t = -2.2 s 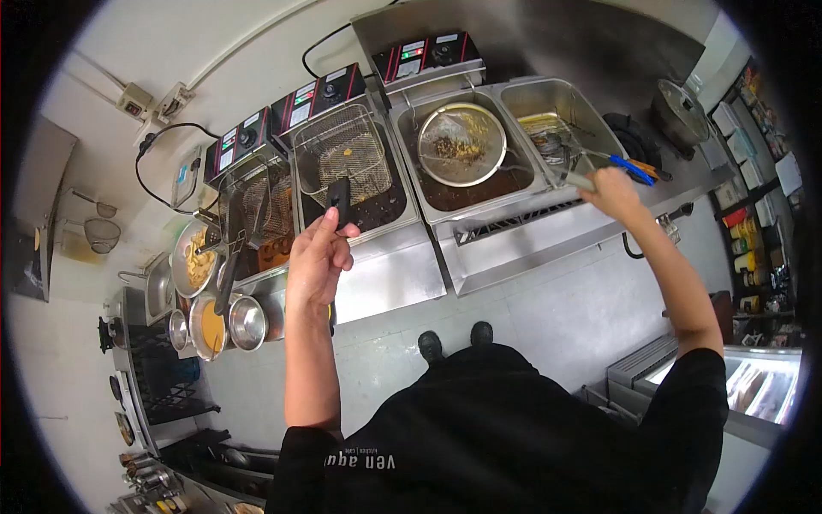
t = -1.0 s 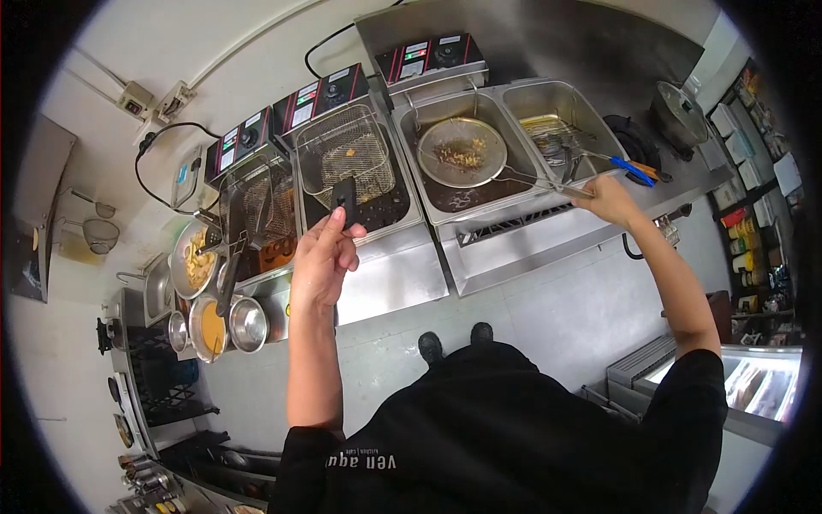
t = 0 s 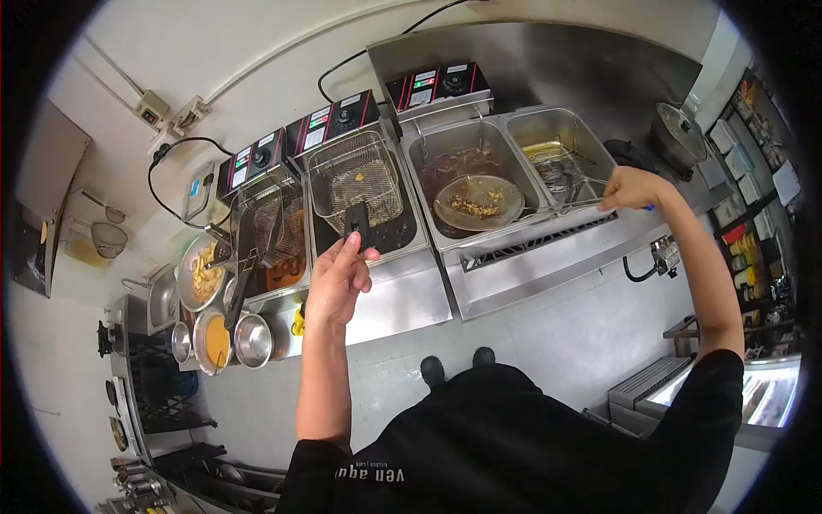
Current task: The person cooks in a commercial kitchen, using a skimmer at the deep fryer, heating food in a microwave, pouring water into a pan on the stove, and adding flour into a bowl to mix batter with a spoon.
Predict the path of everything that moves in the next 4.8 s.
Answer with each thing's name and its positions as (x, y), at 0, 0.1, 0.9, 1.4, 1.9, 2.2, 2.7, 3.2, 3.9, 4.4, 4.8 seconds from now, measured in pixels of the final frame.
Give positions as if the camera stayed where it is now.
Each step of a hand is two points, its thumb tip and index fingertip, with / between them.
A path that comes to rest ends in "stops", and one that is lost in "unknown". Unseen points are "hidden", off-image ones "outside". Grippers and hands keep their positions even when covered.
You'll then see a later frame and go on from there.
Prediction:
round mesh skimmer: (479, 203) (476, 201) (470, 190) (474, 204) (469, 162) (474, 185) (509, 201) (511, 199) (487, 182) (487, 148) (489, 178)
left hand: (352, 233)/(366, 245) (352, 234)/(366, 244) (349, 237)/(361, 246) (349, 237)/(362, 248) (351, 236)/(361, 249) (353, 237)/(364, 248) (424, 284)/(408, 254) (567, 250)/(563, 256) (450, 37)/(449, 35) (459, 85)/(450, 75) (478, 84)/(454, 69)
right hand: (607, 209)/(613, 204) (591, 207)/(604, 204) (595, 207)/(600, 193) (596, 211)/(608, 210) (586, 215)/(596, 206) (595, 205)/(602, 193) (598, 250)/(601, 236) (585, 263)/(592, 257) (580, 204)/(590, 196) (594, 178)/(590, 162) (601, 188)/(594, 170)

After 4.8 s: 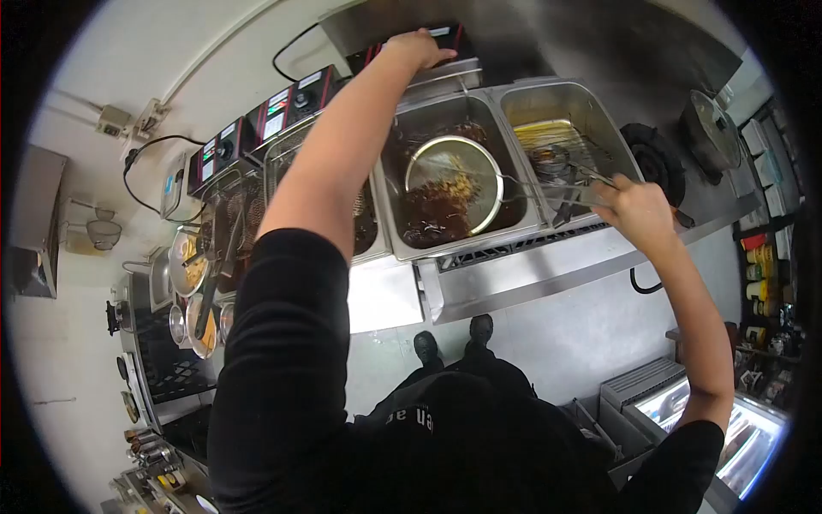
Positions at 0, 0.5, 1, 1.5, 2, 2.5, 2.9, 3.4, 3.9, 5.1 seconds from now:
round mesh skimmer: (453, 185) (428, 218) (431, 165) (437, 197) (442, 192) (439, 141) (442, 198) (437, 195) (444, 158) (493, 147)
wire fryer basket with black handle: (283, 164) (283, 164) (283, 164) (283, 164) (283, 164) (283, 164) (283, 164) (299, 193) (257, 153) (232, 126)
left hand: (455, 53)/(426, 35) (125, 172)/(127, 119) (175, 280)/(178, 270) (259, 95)/(263, 84) (305, 97)/(302, 96) (262, 115)/(232, 92) (215, 244)/(207, 246) (268, 266)/(286, 268) (157, 342)/(191, 336) (137, 376)/(175, 357)
right hand: (605, 212)/(600, 186) (590, 248)/(602, 232) (577, 237)/(588, 216) (600, 232)/(602, 206) (584, 219)/(593, 207) (592, 207)/(599, 183) (608, 227)/(611, 202) (566, 237)/(579, 226) (589, 206)/(594, 186) (657, 269)/(666, 246)

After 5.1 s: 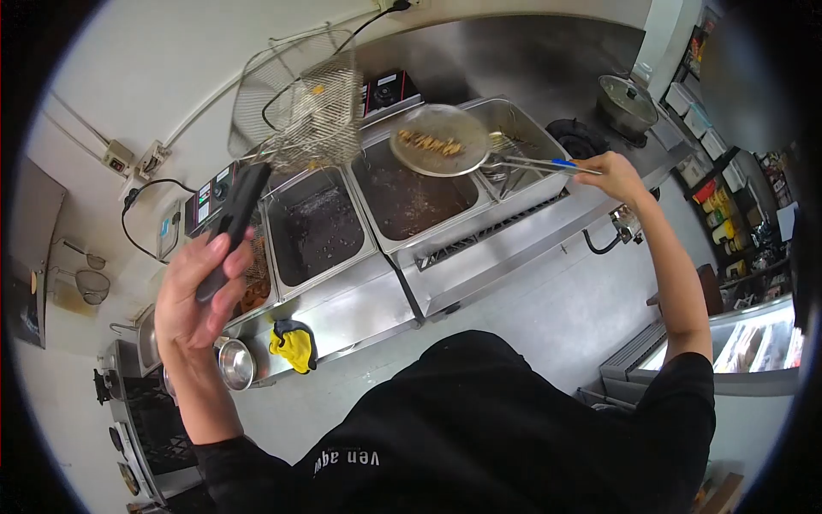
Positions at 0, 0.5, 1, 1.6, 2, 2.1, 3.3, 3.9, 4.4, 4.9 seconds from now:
round mesh skimmer: (441, 140) (488, 127) (494, 140) hidden hidden hidden hidden hidden hidden hidden
wire fryer basket with black handle: (302, 105) (481, 97) (483, 120) (463, 172) hidden hidden hidden hidden hidden hidden
left hand: (214, 231)/(246, 232) (513, 130)/(518, 138) (558, 124)/(565, 132) (378, 315)/(374, 303) (183, 481)/(167, 475) (154, 510)/(135, 499) unknown
right hand: (579, 183)/(582, 170) (586, 192)/(589, 180) (561, 166)/(558, 154) (483, 176)/(477, 146) (214, 447)/(202, 439) (205, 493)/(200, 491) outside unknown

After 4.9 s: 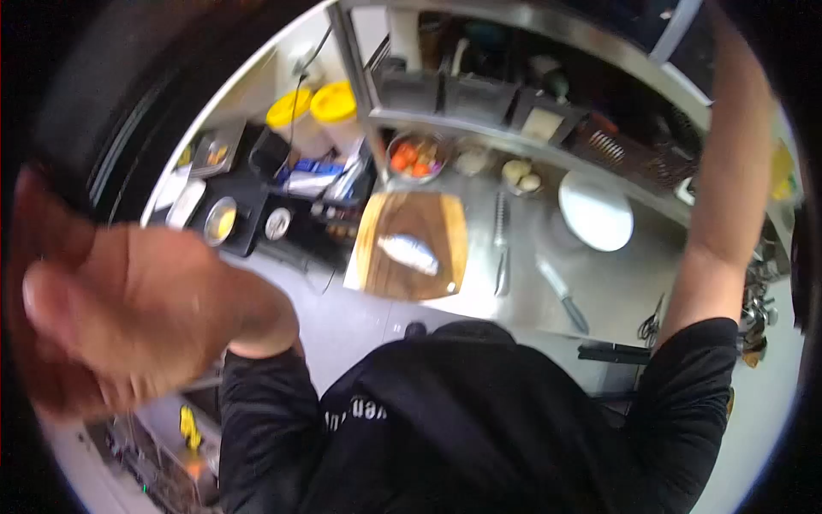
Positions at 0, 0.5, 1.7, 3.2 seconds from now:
black microwave door: (116, 84) (116, 84) (116, 84) (120, 57)
small piece of cooked meat: (499, 106) (452, 224) (439, 218) (439, 218)
browned piece of cooked meat: hidden hidden outside (407, 220)
left hand: (51, 297)/(29, 287) (403, 241)/(401, 240) (374, 171)/(369, 166) (48, 298)/(43, 226)

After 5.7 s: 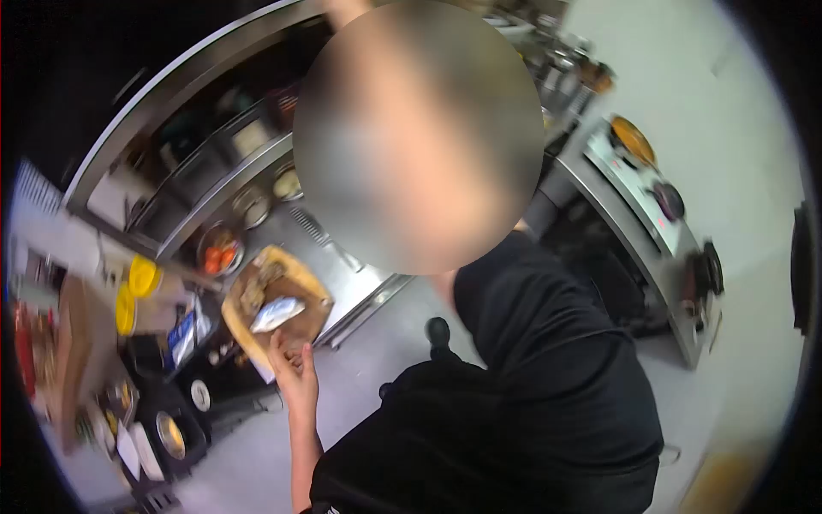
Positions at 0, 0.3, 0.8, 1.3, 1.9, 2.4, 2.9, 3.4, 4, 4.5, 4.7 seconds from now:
wooden slotted spatula: hidden (720, 330) (720, 330) (720, 330) (720, 328) (752, 285) (665, 191) (659, 191) (655, 189) (660, 194) (661, 196)
clear plastic pitcher: hidden hidden hidden (731, 316) (734, 309) (754, 286) (734, 214) (711, 201) (707, 200) (710, 205) (710, 207)

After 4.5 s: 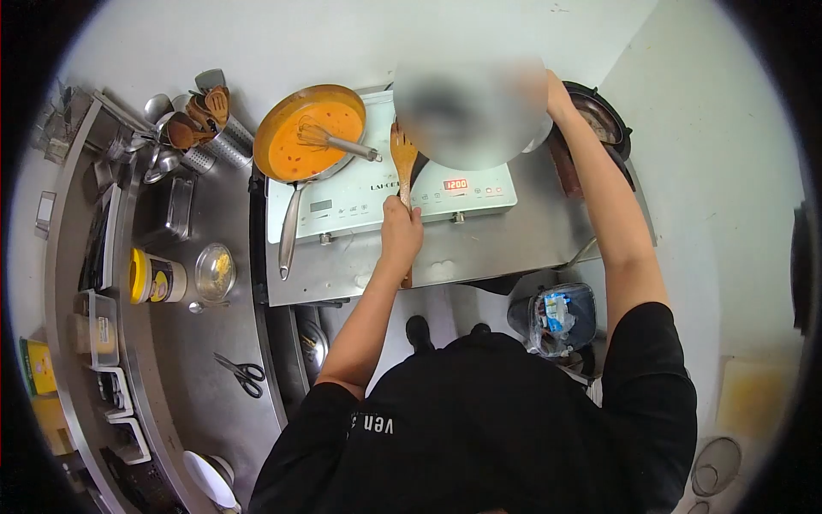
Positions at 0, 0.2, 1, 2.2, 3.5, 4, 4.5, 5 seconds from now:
wooden slotted spatula: (405, 182) (410, 185) (699, 206) hidden hidden hidden hidden hidden
clear plastic pitcher: (511, 118) (516, 124) (754, 225) hidden hidden hidden hidden hidden
left hand: (417, 210)/(403, 209) (423, 201)/(409, 203) (696, 198)/(688, 189) (646, 272)/(653, 240) outside outside outside unknown
right hand: (504, 74)/(524, 91) (503, 79)/(525, 96) (725, 212)/(716, 227) (696, 180)/(697, 180) unknown

